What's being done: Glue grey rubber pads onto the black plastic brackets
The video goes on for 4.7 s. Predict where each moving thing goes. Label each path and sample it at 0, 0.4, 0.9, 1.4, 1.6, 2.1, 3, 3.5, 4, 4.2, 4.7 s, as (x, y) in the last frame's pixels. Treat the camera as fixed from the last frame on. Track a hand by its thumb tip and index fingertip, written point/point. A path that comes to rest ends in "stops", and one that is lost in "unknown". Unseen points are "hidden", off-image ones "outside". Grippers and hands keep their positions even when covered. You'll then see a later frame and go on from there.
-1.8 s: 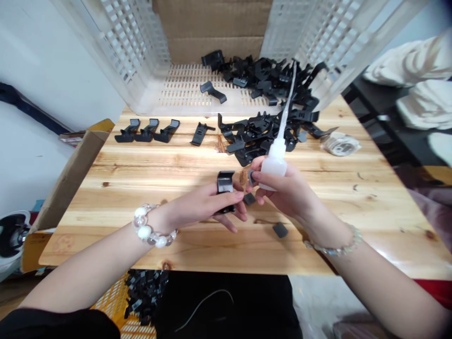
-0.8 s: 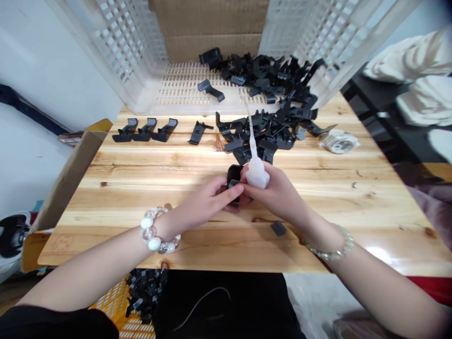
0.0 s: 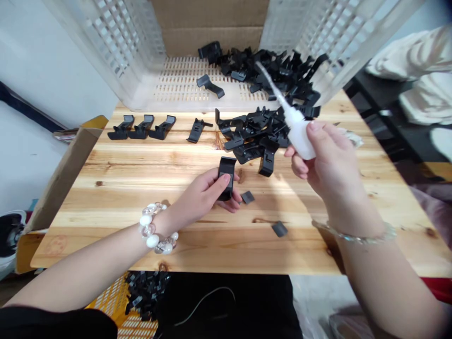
white glue bottle with long nozzle: (301, 136) (334, 123) (343, 135) (344, 141) (346, 142) (346, 143) (348, 138) (350, 140) (286, 150) (272, 164) (263, 173)
black plastic bracket: (225, 178) (224, 179) (226, 183) (230, 193) (231, 193) (230, 194) (228, 185) (227, 183) (228, 179) (230, 180) (234, 185)
grey square rubber pad: (225, 177) (224, 177) (226, 182) hidden hidden hidden (228, 183) (227, 182) (229, 181) (232, 181) (237, 182)
left hand: (233, 174)/(237, 180) (233, 175)/(236, 182) (235, 179)/(238, 187) (240, 190)/(241, 197) (240, 192)/(241, 198) (238, 192)/(238, 199) (235, 183)/(237, 190) (234, 182)/(237, 187) (232, 181)/(241, 179) (235, 183)/(245, 180) (241, 189)/(246, 190)
right hand: (307, 121)/(301, 135) (321, 125)/(332, 129) (322, 136)/(336, 132) (320, 141)/(333, 138) (320, 143)/(334, 138) (322, 145)/(337, 137) (325, 136)/(338, 137) (329, 138)/(343, 134) (277, 154)/(288, 144) (249, 179)/(257, 169) (242, 181)/(249, 180)

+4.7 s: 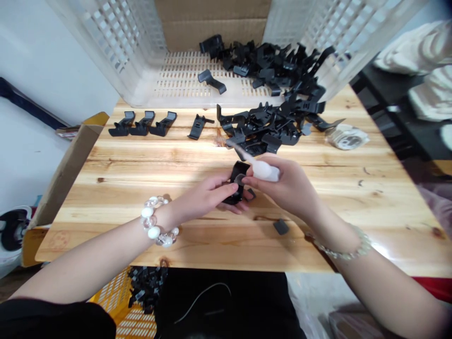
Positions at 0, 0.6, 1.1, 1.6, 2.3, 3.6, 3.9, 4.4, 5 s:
white glue bottle with long nozzle: (265, 170) (267, 168) (265, 168) (264, 168) (265, 164) (272, 159) (271, 156) stops
black plastic bracket: (236, 183) (234, 191) (235, 191) (235, 190) (236, 191) (217, 188) (184, 153) (172, 144) (185, 128)
grey square rubber pad: (239, 179) (243, 179) (242, 178) (243, 177) (243, 177) (226, 174) (187, 140) (170, 137) (195, 119)
left hand: (242, 186)/(248, 187) (240, 189)/(248, 196) (240, 189)/(248, 196) (239, 188)/(247, 194) (240, 190)/(249, 194) (230, 172)/(231, 183) (193, 143)/(193, 145) (183, 151)/(169, 138) (189, 140)/(194, 129)
right hand: (243, 178)/(250, 178) (246, 179)/(252, 176) (245, 178)/(251, 176) (245, 178)/(252, 175) (242, 178)/(251, 171) (248, 172)/(255, 169) (247, 171)/(257, 169) (249, 170)/(256, 169) (245, 171)/(253, 170)

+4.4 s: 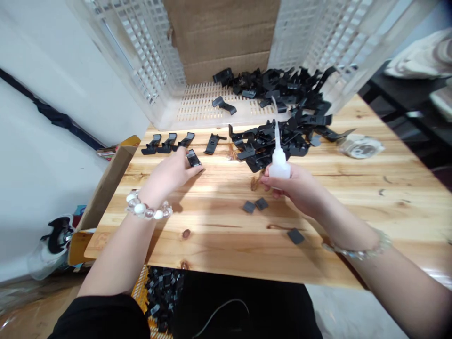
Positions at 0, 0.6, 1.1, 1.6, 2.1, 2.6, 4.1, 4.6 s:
white glue bottle with long nozzle: (279, 167) (277, 167) (280, 168) (268, 188) (256, 196) (274, 173) (284, 171) (264, 186)
black plastic bracket: (193, 159) (203, 146) stops
black plastic bracket: (213, 143) (213, 143) (226, 166) (231, 185) (226, 176) (232, 198) (238, 192) (240, 191)
grey square rubber pad: (191, 153) (211, 138) stops
grey square rubber pad: (249, 207) (249, 207) (249, 207) (249, 207) (249, 209) (251, 193) (258, 182) (242, 197)
left hand: (200, 165)/(189, 154) (205, 155)/(210, 146) (226, 177)/(224, 178) (228, 188)/(235, 181) (232, 184)/(228, 175) (246, 186)/(249, 188) (242, 206)/(246, 178) (242, 205)/(246, 178)
right hand: (259, 180)/(266, 179) (256, 181)/(263, 180) (260, 183)/(266, 178) (268, 205)/(256, 195) (253, 207)/(251, 200) (255, 194)/(259, 185) (261, 183)/(264, 178) (246, 198)/(250, 192)

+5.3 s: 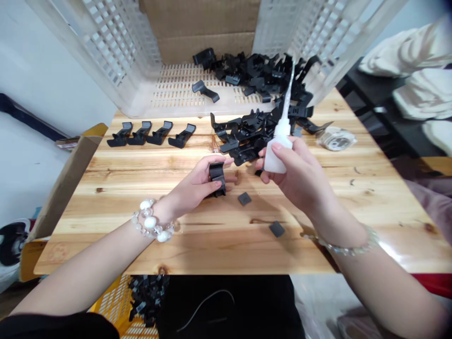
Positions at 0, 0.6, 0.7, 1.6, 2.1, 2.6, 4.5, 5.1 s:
white glue bottle with long nozzle: (278, 151) (315, 133) (321, 135) (318, 146) (316, 149) (321, 152) hidden (260, 168)
black plastic bracket: (218, 179) (221, 179) (223, 182) (224, 190) (224, 190) (223, 188) (223, 184) (227, 182)
grey square rubber pad: (218, 181) (220, 181) (221, 183) (224, 190) (224, 190) (223, 187) (224, 183) (228, 183)
left hand: (226, 182)/(228, 160) (226, 182)/(228, 177) (227, 185)/(231, 179) (228, 196)/(237, 183) (228, 196)/(238, 183) (228, 193)/(237, 184) (229, 188)/(234, 181) (233, 189)/(237, 175)
right hand: (269, 142)/(277, 146) (303, 129)/(311, 138) (311, 127)/(316, 141) (293, 146)/(309, 140) (291, 148)/(300, 144) (291, 148)/(306, 147) unknown

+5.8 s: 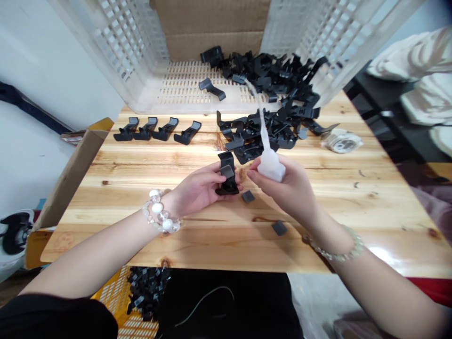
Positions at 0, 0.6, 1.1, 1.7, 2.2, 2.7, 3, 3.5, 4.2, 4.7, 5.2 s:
white glue bottle with long nozzle: (270, 167) (272, 165) (260, 175) (268, 169) (266, 173) (268, 167) (270, 164) (278, 160) (279, 160) (289, 156) (303, 149)
black plastic bracket: (227, 174) (223, 172) (233, 179) (239, 189) (239, 189) (239, 189) (240, 190) (231, 189) (219, 184) (127, 146) (122, 147)
grey square rubber pad: (227, 171) (221, 167) (235, 178) (242, 174) (242, 177) (243, 177) (243, 178) (236, 177) (225, 170) (135, 131) (131, 141)
left hand: (229, 179)/(237, 171) (222, 174)/(231, 169) (239, 186)/(240, 173) (242, 192)/(248, 182) (243, 192)/(247, 183) (243, 191)/(248, 181) (245, 194)/(247, 187) (237, 185)/(244, 178) (228, 169)/(228, 177) (137, 128)/(138, 140) (147, 150)/(152, 158)
right hand: (247, 173)/(252, 172) (246, 173)/(252, 173) (242, 180)/(241, 173) (248, 173)/(250, 172) (248, 175)/(249, 174) (245, 176)/(253, 172) (244, 178)/(253, 172) (251, 165)/(257, 169) (256, 162)/(263, 166) (262, 158)/(270, 162) (277, 146)/(283, 153)

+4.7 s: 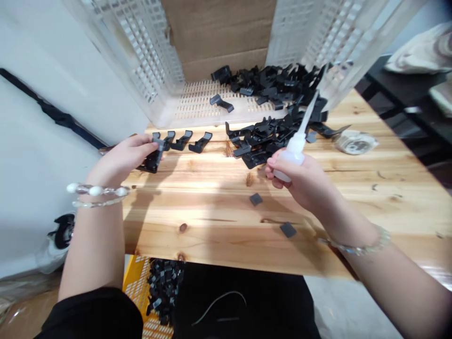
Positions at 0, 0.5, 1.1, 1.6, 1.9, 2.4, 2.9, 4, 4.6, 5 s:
white glue bottle with long nozzle: (290, 159) (303, 151) (309, 145) (276, 161) (279, 158) (275, 162) (266, 172) (275, 166) (277, 163) (273, 165)
black plastic bracket: (152, 156) (148, 157) (143, 171) stops
black plastic bracket: (242, 151) (242, 151) (239, 148) (244, 188) (248, 190) (238, 175) (229, 174) (230, 176) (235, 181) (238, 188)
grey square rubber pad: (158, 144) (154, 152) (150, 161) stops
grey square rubber pad: (256, 199) (256, 199) (256, 199) (256, 199) (256, 199) (256, 199) (256, 199) (253, 183) (251, 177) (254, 178)
left hand: (159, 141)/(160, 151) (166, 159)/(170, 166) (232, 149)/(241, 145) (237, 185)/(246, 189) (237, 191)/(249, 201) (248, 194)/(250, 172) (235, 176)/(241, 175) (231, 168)/(245, 170) (234, 174)/(239, 173) (239, 185)/(236, 177)
right hand: (265, 161)/(273, 165) (277, 150)/(285, 156) (285, 146)/(293, 147) (255, 175)/(259, 171) (258, 177)/(265, 168) (255, 175)/(262, 171) (248, 189)/(255, 184) (254, 182)/(259, 174) (257, 180)/(260, 171) (255, 184)/(257, 173)

